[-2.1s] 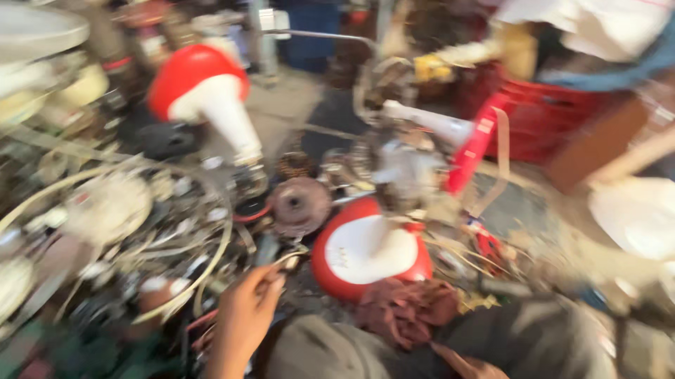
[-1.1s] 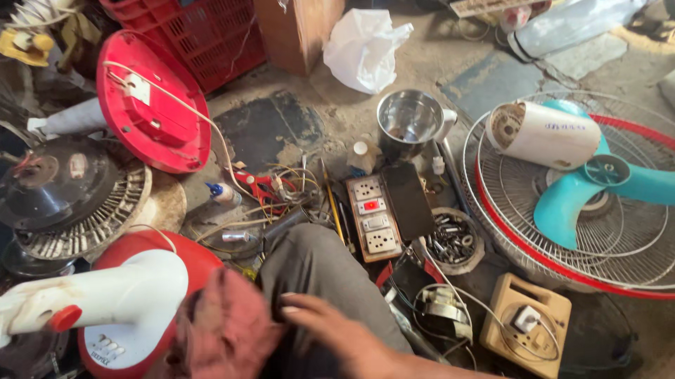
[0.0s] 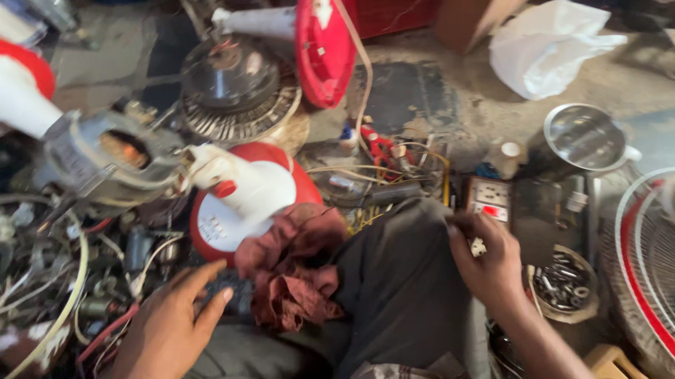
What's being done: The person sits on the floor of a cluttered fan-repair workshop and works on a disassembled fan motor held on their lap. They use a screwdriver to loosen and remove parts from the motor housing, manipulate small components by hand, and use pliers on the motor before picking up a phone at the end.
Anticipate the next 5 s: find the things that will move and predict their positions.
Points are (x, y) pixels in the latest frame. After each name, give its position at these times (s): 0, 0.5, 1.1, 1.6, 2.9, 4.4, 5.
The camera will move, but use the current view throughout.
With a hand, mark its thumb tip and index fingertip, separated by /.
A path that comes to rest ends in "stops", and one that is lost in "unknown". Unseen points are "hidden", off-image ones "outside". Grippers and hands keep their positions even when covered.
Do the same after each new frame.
maroon cloth rag: (293, 265) (306, 222) (319, 234) stops
red-handled pliers: (111, 335) (111, 335) (111, 335) (147, 301) (167, 311) (338, 176) (317, 182)
grey fan motor on red and white stand: (111, 163) (111, 163) (111, 163) (111, 163) (111, 163) (185, 157) (179, 157)
left hand: (234, 292)/(223, 260) (292, 254)/(292, 226) (208, 219)/(183, 210) (151, 302)/(131, 300) outside/(118, 369) (112, 211)/(112, 196) (119, 208)/(110, 192)
right hand: (454, 230)/(453, 220) (295, 242)/(285, 201) (434, 220)/(438, 216) (430, 178)/(432, 171) (268, 341)/(258, 289) (313, 188)/(313, 196) (279, 185)/(287, 176)

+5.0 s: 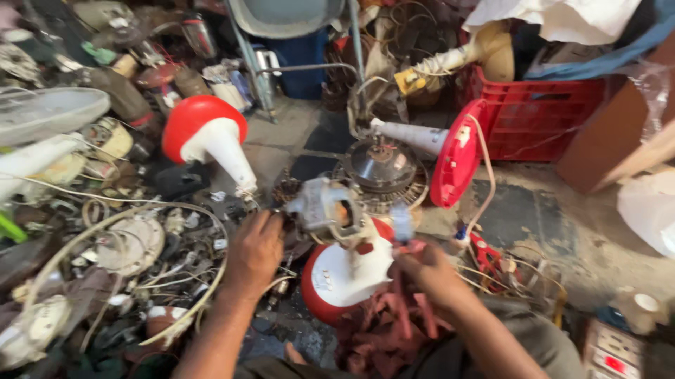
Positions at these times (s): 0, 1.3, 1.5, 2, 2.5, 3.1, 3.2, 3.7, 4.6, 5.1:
red-handled pliers: (406, 263) (439, 180) (398, 166) (381, 172) (387, 175) (464, 200) (472, 236) (429, 337) (391, 359) (391, 359)
grey fan motor on red and white stand: (327, 208) (333, 198) (339, 188) (334, 195) (340, 195) (338, 194) (339, 196) (337, 202) (293, 210) (295, 203)
left hand: (279, 232)/(280, 218) (295, 205)/(304, 202) (296, 203)/(303, 184) (288, 209)/(298, 185) (286, 211)/(295, 192) (294, 216)/(292, 215) (300, 226)/(299, 226) (313, 232)/(301, 226) (360, 236)/(356, 234) (307, 186)/(313, 173)
right hand: (390, 252)/(395, 247) (412, 197)/(425, 195) (385, 179)/(394, 175) (384, 191)/(382, 167) (384, 196)/(384, 182) (443, 214)/(450, 218) (456, 233)/(458, 232) (417, 326)/(421, 329) (390, 272)/(405, 239) (358, 220)/(368, 220)

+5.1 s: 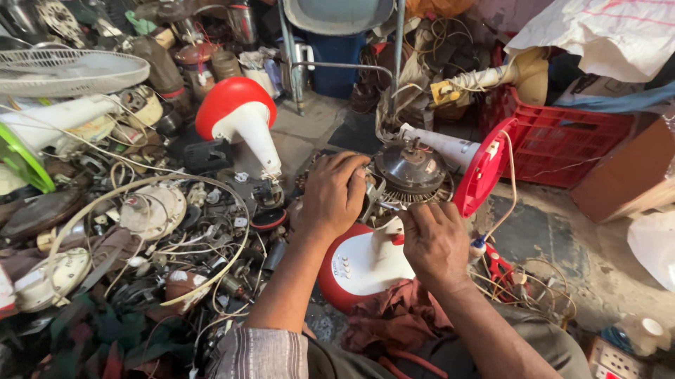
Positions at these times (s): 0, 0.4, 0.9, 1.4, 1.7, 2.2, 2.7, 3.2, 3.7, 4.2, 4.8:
maroon cloth rag: (399, 316) (399, 316) (399, 316) (399, 316) (399, 316) (399, 316) (399, 316) (399, 316) (391, 278) (376, 297) (376, 297)
red-handled pliers: (406, 363) (406, 363) (406, 363) (406, 363) (406, 363) (406, 363) (406, 363) (406, 363) (402, 307) (451, 335) (393, 257)
grey fan motor on red and white stand: (348, 187) (358, 194) (361, 192) (348, 189) (355, 188) (362, 190) (368, 189) (364, 195) (381, 193) (379, 193) (384, 188)
left hand: (361, 172)/(367, 160) (362, 174)/(371, 165) (363, 176)/(372, 164) (350, 175)/(357, 157) (355, 173)/(365, 158) (361, 173)/(371, 161) (369, 175)/(379, 160) (361, 163)/(365, 158) (376, 162)/(381, 164) (373, 160)/(380, 164) (376, 160)/(385, 161)
right hand: (404, 214)/(414, 216) (415, 213)/(420, 230) (412, 217)/(422, 216) (411, 203)/(410, 235) (410, 211)/(413, 222) (407, 213)/(416, 219) (419, 209)/(425, 222) (387, 335)/(395, 315) (387, 297)/(402, 278) (471, 348)/(444, 323) (377, 270)/(389, 262)

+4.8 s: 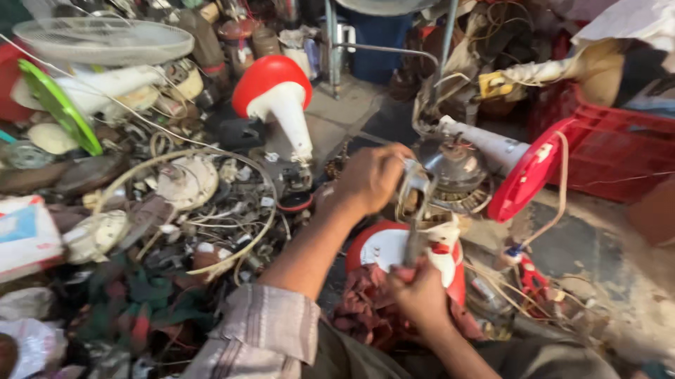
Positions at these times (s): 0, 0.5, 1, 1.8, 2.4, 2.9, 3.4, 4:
red-handled pliers: (409, 263) (426, 250) (463, 303) (484, 190) (493, 287) (412, 377) stops
grey fan motor on red and white stand: (406, 189) (406, 193) (408, 194) (414, 187) (422, 184) (419, 194) (413, 193) (410, 192)
left hand: (399, 157)/(410, 159) (398, 160)/(410, 163) (418, 170)/(412, 163) (422, 161)/(417, 156) (426, 164)/(420, 154) (424, 169)/(418, 163) stops
right hand: (390, 274)/(404, 266) (402, 254)/(412, 252) (446, 295)/(448, 294) (464, 191)/(474, 179) (479, 286)/(482, 289) (504, 247)/(514, 227) (477, 204)/(486, 212) (482, 198)/(476, 230)

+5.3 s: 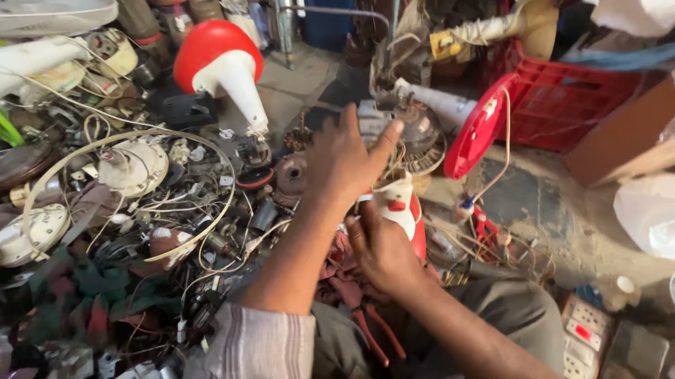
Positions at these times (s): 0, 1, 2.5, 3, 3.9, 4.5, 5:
maroon cloth rag: (343, 274) (454, 239) (366, 274) stops
grey fan motor on red and white stand: (374, 137) (385, 140) (371, 127) (386, 147) (401, 162) stops
green and yellow screwdriver: hidden hidden (438, 189) (451, 216) (520, 196) (522, 185) (512, 185)
left hand: (393, 127)/(349, 98) (383, 126)/(374, 103) (363, 121)/(354, 108) (379, 131)/(384, 115) (392, 134)/(399, 128) stops
right hand: (355, 225)/(359, 215) (544, 226)/(534, 215) (382, 296)/(386, 297) (454, 229)/(452, 226) (484, 221)/(485, 197) (497, 222)/(491, 201) (498, 218)/(494, 198)

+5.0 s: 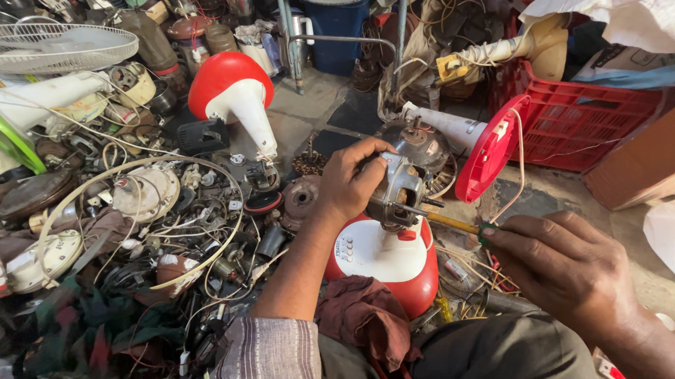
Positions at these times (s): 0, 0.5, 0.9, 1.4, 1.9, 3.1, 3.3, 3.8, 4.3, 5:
grey fan motor on red and white stand: (392, 191) (395, 190) (395, 188) (396, 188) (395, 189) (394, 188) (393, 187) (398, 185) (390, 197) (381, 205)
green and yellow screwdriver: (485, 233) (472, 229) (467, 228) (461, 229) (456, 212) (444, 224) (424, 223) (418, 205) (516, 245) outside
left hand: (382, 161)/(391, 155) (383, 161)/(393, 153) (384, 160)/(392, 152) (384, 159)/(393, 151) (387, 159)/(393, 152) (387, 160)/(394, 152) (385, 157)/(390, 151) (386, 155)/(391, 149) (389, 158)/(399, 158) (393, 162)/(397, 174)
right hand: (499, 255)/(492, 232) (495, 251)/(487, 232) (502, 248)/(495, 232) (497, 251)/(494, 234) (511, 246)/(474, 214) (510, 261)/(456, 217) (476, 254)/(444, 217) (471, 255)/(450, 219) (507, 262)/(489, 231) (478, 286)/(473, 252)

